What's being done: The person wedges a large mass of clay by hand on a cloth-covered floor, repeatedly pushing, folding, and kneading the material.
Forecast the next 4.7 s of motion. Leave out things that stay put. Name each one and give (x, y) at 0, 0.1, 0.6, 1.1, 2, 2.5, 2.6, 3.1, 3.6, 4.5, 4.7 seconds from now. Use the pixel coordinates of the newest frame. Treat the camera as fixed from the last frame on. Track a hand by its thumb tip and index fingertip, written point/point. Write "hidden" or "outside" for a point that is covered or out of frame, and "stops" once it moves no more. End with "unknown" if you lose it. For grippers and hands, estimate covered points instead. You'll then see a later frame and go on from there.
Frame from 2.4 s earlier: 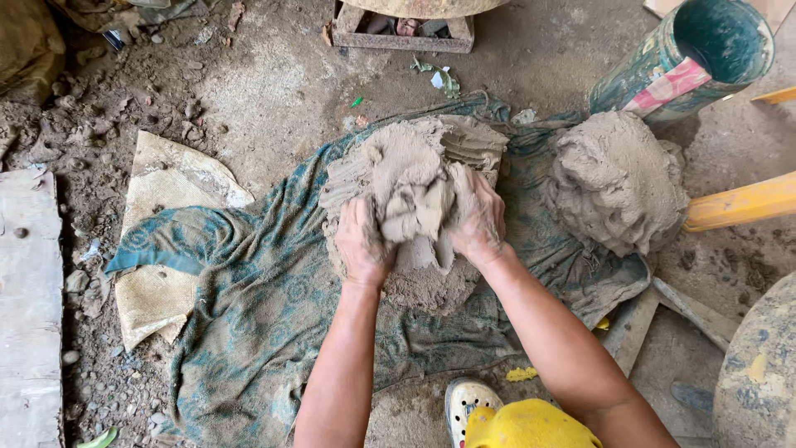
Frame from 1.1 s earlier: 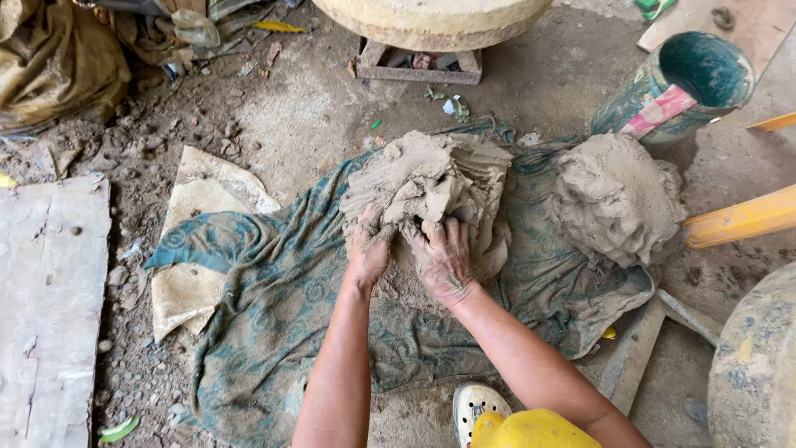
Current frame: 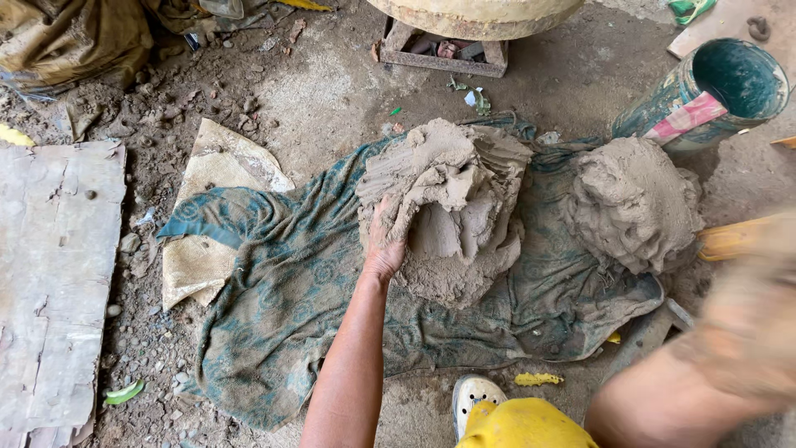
large mass of grey clay: (442, 193) (444, 191) (440, 194) (445, 215) (436, 188) (434, 182) (435, 182) (429, 187) (439, 187) (435, 246) (438, 239)
left hand: (411, 209)/(400, 191) (412, 209)/(401, 192) (406, 207)/(401, 190) (432, 264)/(400, 211) (421, 214)/(405, 171) (406, 195)/(392, 177) (409, 193)/(394, 178) (413, 199)/(392, 175) (420, 191)/(396, 171) (414, 297)/(382, 235) (420, 298)/(390, 233)
right hand: (703, 245)/(749, 211) (686, 209)/(725, 156) (430, 167)/(453, 126) (458, 269)/(486, 180) (452, 208)/(472, 163) (462, 206)/(475, 189) (459, 204)/(462, 194) (472, 209)/(483, 205) (539, 148)/(580, 86) (459, 304)/(473, 218) (462, 283)/(459, 206)

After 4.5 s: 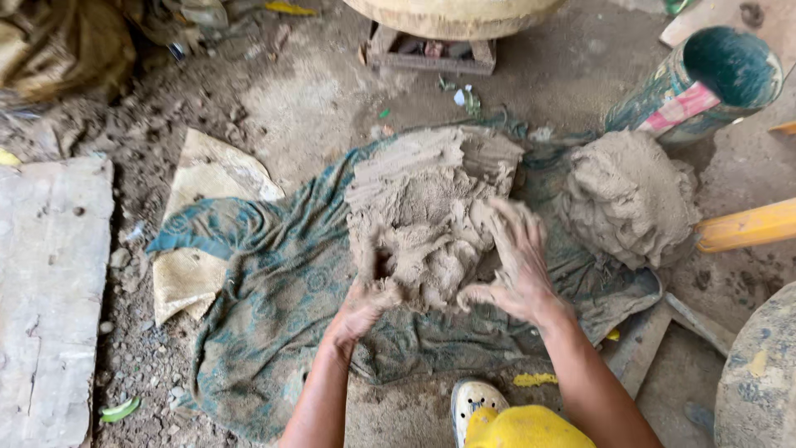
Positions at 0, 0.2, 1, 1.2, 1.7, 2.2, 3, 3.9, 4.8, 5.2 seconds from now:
large mass of grey clay: (427, 246) (431, 238) (430, 262) (429, 250) (426, 210) (427, 247) (421, 267) (427, 228) (436, 232) (431, 235)
left hand: (407, 299)/(374, 236) (415, 298)/(382, 234) (426, 321)/(398, 235) (410, 295)/(400, 241) (404, 238)/(394, 184) (405, 291)/(399, 232) (414, 284)/(391, 217) (419, 275)/(392, 226) (404, 244)/(388, 207) (405, 248)/(389, 209)
right hand: (453, 305)/(465, 218) (457, 282)/(451, 205) (446, 317)/(460, 247) (439, 295)/(443, 233) (456, 219)/(449, 176) (432, 291)/(431, 237) (434, 301)/(431, 259) (449, 229)/(436, 192) (449, 277)/(440, 256) (438, 267)/(440, 247)

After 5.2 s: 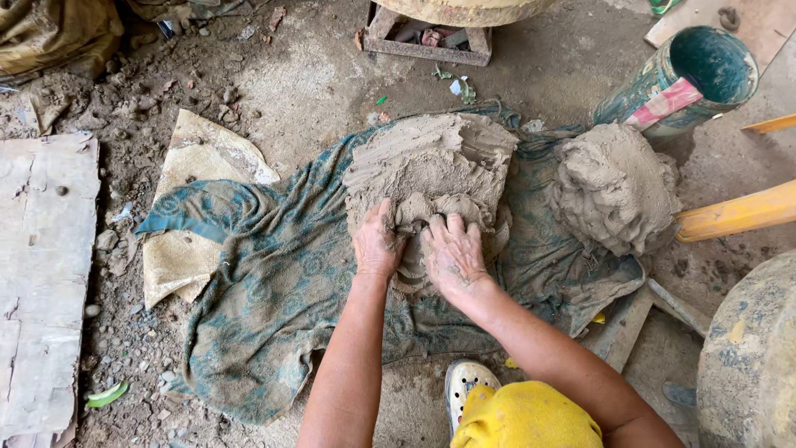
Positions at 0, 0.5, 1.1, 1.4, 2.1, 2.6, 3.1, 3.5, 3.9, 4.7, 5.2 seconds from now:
large mass of grey clay: (429, 224) (434, 231) (439, 232) (440, 232) (439, 234) (441, 233) (441, 234) (442, 234) (441, 228) stops
right hand: (436, 254)/(438, 236) (477, 266)/(469, 245) (495, 237)/(495, 215) (495, 228)/(494, 210) (477, 230)/(475, 209) (488, 237)/(490, 215) (493, 244)/(499, 248) (488, 234)/(493, 214) (445, 269)/(436, 262) (437, 264)/(424, 256) (458, 278)/(467, 276)

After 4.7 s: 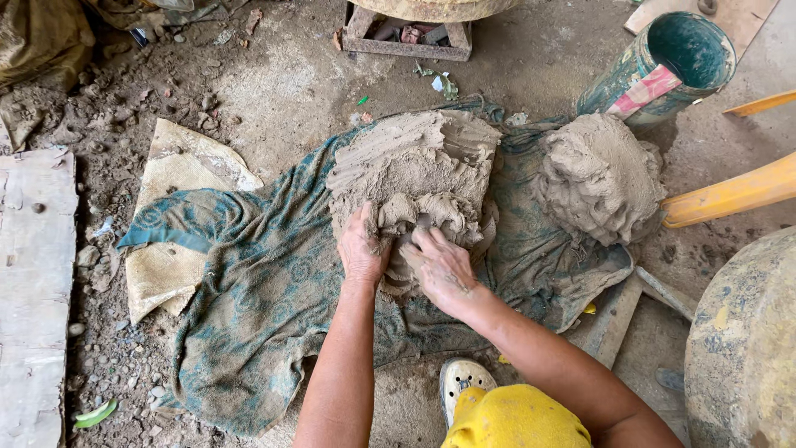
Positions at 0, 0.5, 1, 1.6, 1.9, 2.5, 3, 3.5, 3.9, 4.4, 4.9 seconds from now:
right hand: (423, 263)/(410, 255) (442, 276)/(451, 274) (507, 225)/(513, 124) (420, 262)/(465, 212) (453, 230)/(458, 202) (478, 244)/(471, 224) (493, 241)/(486, 217) (470, 248)/(479, 224) (480, 237)/(483, 227) (484, 234)/(479, 225) (445, 265)/(479, 225)

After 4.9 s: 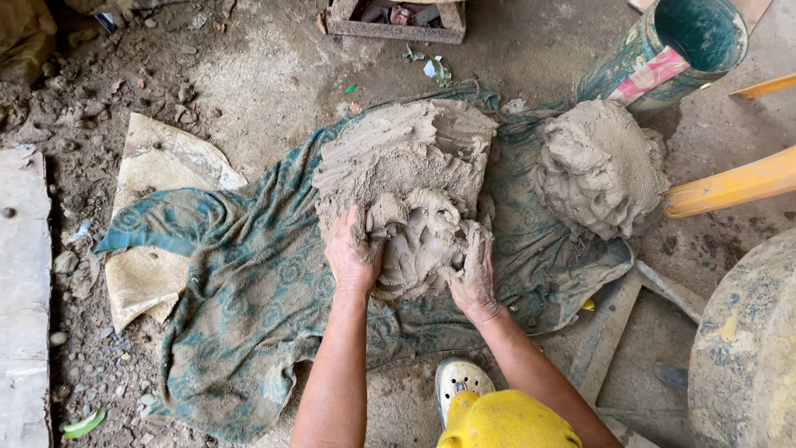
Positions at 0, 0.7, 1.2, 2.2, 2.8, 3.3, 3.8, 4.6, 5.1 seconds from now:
large mass of grey clay: (418, 231) (420, 232) (414, 233) (412, 211) (411, 224) (411, 196) (419, 241) (410, 203) (414, 197)
left hand: (379, 243)/(357, 206) (382, 241)/(359, 205) (375, 238)/(360, 205) (473, 249)/(449, 200) (395, 265)/(362, 221) (383, 211)/(355, 172) (413, 294)/(369, 233) (393, 218)/(373, 167) (387, 195)/(368, 174)
right hand: (440, 264)/(474, 224) (467, 270)/(502, 220) (445, 231)/(441, 187) (487, 246)/(497, 224) (438, 259)/(451, 209) (448, 208)/(464, 160) (415, 283)/(456, 218) (443, 217)/(467, 161) (413, 241)/(400, 222)

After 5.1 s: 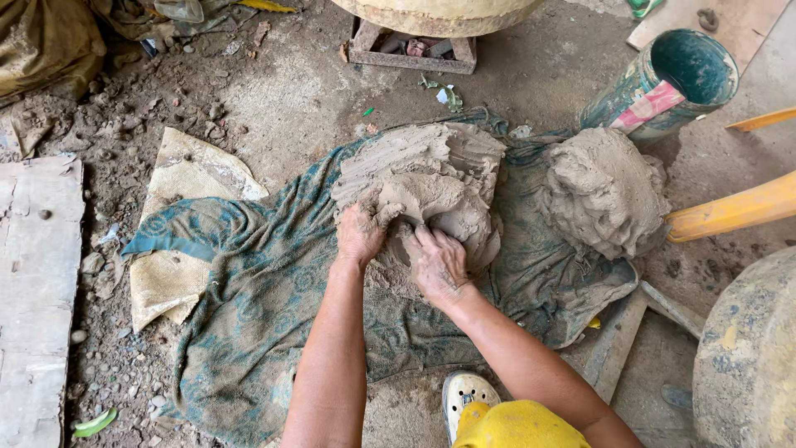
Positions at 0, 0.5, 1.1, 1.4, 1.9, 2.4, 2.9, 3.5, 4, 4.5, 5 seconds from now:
large mass of grey clay: (425, 209) (423, 209) (422, 210) (421, 209) (423, 211) (420, 209) (421, 209) (415, 222) stops
left hand: (400, 207)/(382, 187) (400, 209)/(380, 187) (395, 211)/(383, 197) (399, 209)/(380, 188) (400, 212)/(383, 194) (402, 212)/(383, 195) (401, 214)/(385, 196) (338, 261)/(303, 254) (408, 302)/(399, 282) (397, 298)/(376, 276) (392, 305)/(386, 277)
right hand: (423, 252)/(410, 234) (403, 256)/(406, 233) (411, 257)/(402, 227) (419, 250)/(401, 226) (425, 252)/(407, 234) (415, 262)/(406, 235) (415, 260)/(413, 235) (431, 285)/(412, 258) (413, 289)/(413, 290) (415, 277)/(404, 277) (409, 270)/(400, 281)

